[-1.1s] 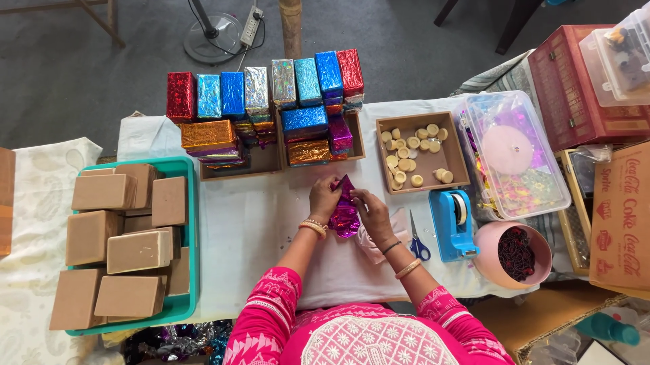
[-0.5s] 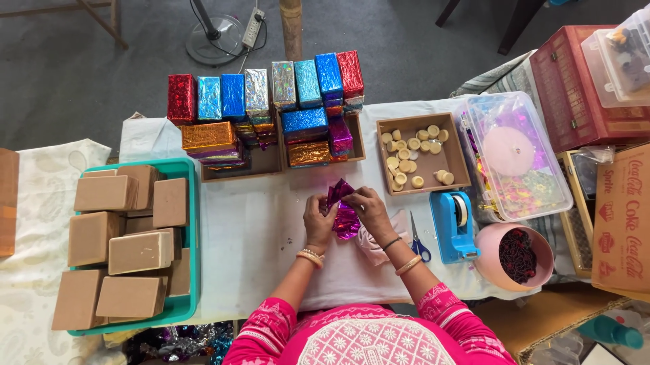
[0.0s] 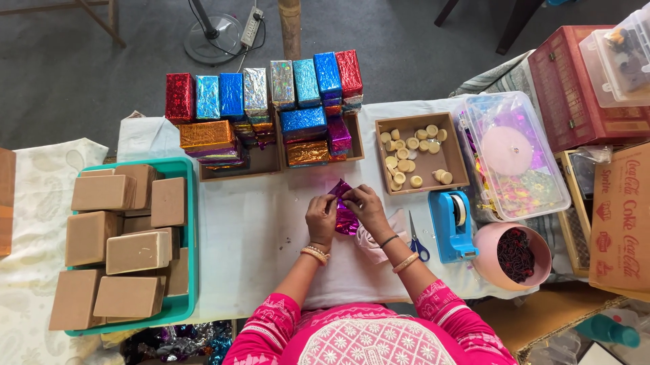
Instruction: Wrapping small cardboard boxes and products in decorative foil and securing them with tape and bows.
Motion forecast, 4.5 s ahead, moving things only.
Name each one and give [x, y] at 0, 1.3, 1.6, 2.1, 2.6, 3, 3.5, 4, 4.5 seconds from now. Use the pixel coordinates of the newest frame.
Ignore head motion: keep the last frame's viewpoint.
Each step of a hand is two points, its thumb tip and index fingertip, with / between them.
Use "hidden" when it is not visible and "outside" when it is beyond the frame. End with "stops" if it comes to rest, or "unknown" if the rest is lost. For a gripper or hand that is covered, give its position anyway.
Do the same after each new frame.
left hand: [334, 199]/[331, 196] [338, 218]/[342, 204] [338, 218]/[342, 205] [338, 218]/[343, 204] [336, 220]/[340, 209] [332, 215]/[334, 196] [330, 216]/[338, 201] stops
right hand: [345, 203]/[345, 196] [352, 187]/[348, 182] [345, 196]/[344, 192] [347, 204]/[341, 189] [348, 219]/[340, 200] [350, 218]/[340, 204] [351, 215]/[345, 202] [352, 214]/[350, 208] [353, 214]/[351, 206]

